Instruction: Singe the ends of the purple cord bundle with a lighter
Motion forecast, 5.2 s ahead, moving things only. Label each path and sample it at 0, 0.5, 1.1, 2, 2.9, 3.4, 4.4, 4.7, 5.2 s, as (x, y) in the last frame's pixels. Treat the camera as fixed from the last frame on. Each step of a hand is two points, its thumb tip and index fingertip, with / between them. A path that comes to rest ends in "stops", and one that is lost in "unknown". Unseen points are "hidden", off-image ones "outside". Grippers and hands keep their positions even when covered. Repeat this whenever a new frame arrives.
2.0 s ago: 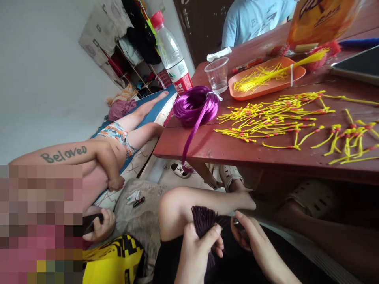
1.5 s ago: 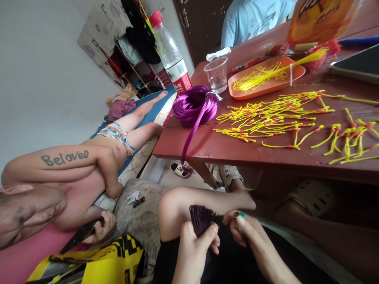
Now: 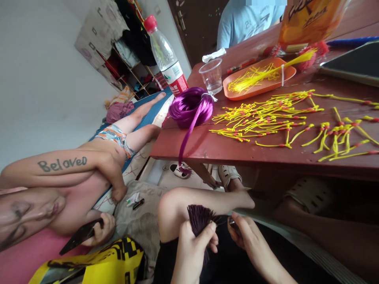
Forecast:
left hand: (217, 220)/(216, 233) (217, 221)/(217, 233) (220, 221)/(219, 235) (221, 223)/(219, 237) (222, 228)/(219, 240) (224, 228)/(220, 237) (224, 229)/(220, 238) (224, 228)/(221, 239) (223, 226)/(220, 238)

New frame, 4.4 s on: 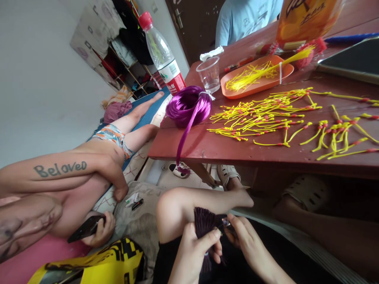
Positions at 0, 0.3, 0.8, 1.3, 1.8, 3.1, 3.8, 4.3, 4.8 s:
lighter with green button: (229, 226) (229, 226) (229, 225) (233, 218) (241, 224) (242, 222) (234, 221) (242, 220) (237, 223)
left hand: (223, 229)/(219, 238) (223, 229)/(220, 239) (222, 226)/(219, 238) (218, 222)/(217, 232) (222, 226)/(224, 229) (219, 222)/(221, 234) (215, 220)/(216, 233) (219, 222)/(220, 231) (215, 222)/(216, 235)
right hand: (228, 213)/(233, 236) (227, 214)/(234, 238) (229, 212)/(233, 234) (223, 216)/(221, 232) (218, 221)/(222, 237) (218, 221)/(220, 230) (233, 208)/(227, 231) (219, 220)/(222, 227) (231, 209)/(223, 227)

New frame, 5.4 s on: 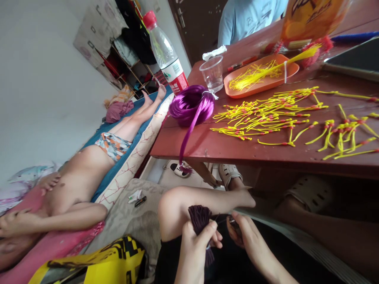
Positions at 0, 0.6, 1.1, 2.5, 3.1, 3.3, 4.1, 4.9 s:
dark purple cord bundle: (200, 222) (200, 222) (201, 221) (205, 221) (200, 222) (209, 225) (203, 221) (207, 223)
lighter with green button: (235, 225) (233, 224) (232, 224) (244, 223) (249, 217) (242, 223) stops
left hand: (216, 221)/(218, 238) (216, 221)/(217, 236) (217, 220)/(218, 236) (224, 224)/(223, 223) (216, 220)/(216, 222) (227, 228)/(225, 226) (218, 221)/(221, 229) (222, 225)/(224, 230)
right hand: (231, 210)/(238, 236) (231, 209)/(238, 236) (229, 212)/(238, 237) (219, 221)/(218, 226) (224, 215)/(224, 216) (218, 225)/(220, 226) (224, 216)/(221, 226) (218, 222)/(222, 235)

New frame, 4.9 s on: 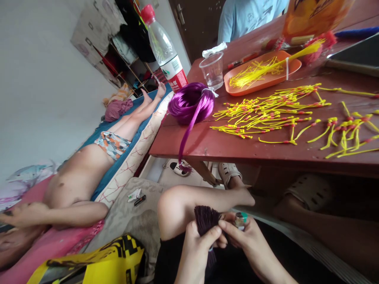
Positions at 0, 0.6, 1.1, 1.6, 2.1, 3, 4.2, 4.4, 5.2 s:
dark purple cord bundle: (207, 222) (209, 224) (211, 223) (210, 220) (206, 219) (205, 220) (200, 218) stops
lighter with green button: (240, 220) (243, 219) (244, 218) (243, 220) (242, 220) (242, 220) (240, 221) (242, 216) (231, 221)
left hand: (222, 224)/(223, 229) (226, 229)/(224, 224) (227, 229)/(227, 229) (223, 222)/(224, 227) (219, 221)/(222, 228) (220, 221)/(222, 227) (214, 218)/(215, 226) (212, 217)/(211, 222) (213, 219)/(211, 223)
right hand: (217, 221)/(221, 234) (220, 216)/(220, 227) (221, 215)/(222, 225) (219, 218)/(224, 236) (219, 218)/(223, 234) (218, 217)/(221, 232) (216, 219)/(217, 227) (225, 213)/(222, 220) (229, 208)/(234, 232)

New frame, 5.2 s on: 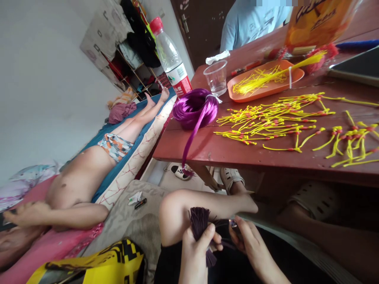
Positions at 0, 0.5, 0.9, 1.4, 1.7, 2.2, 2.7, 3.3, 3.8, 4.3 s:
dark purple cord bundle: (200, 224) (200, 224) (201, 224) (203, 224) (204, 225) (205, 226) (207, 226) (206, 226) (209, 229) (204, 225)
lighter with green button: (235, 228) (234, 229) (234, 229) (233, 229) (233, 228) (233, 228) (232, 228) (244, 232) (252, 246) (251, 244)
left hand: (216, 225)/(214, 229) (217, 224)/(215, 228) (216, 223)/(217, 234) (216, 224)/(219, 238) (219, 225)/(221, 240) (219, 226)/(220, 240) (220, 227)/(221, 240) (224, 229)/(223, 231) (228, 237)/(228, 240) (218, 229)/(218, 224)
right hand: (233, 214)/(238, 239) (232, 216)/(239, 241) (234, 217)/(236, 241) (235, 217)/(237, 240) (235, 216)/(237, 240) (236, 217)/(238, 239) (235, 217)/(236, 238) (221, 229)/(220, 231) (224, 237)/(219, 232) (224, 233)/(221, 231)

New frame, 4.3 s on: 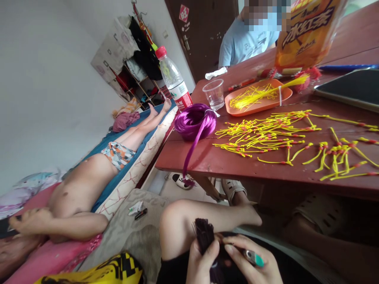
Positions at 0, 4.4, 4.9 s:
lighter with green button: (253, 258) hidden (253, 238)

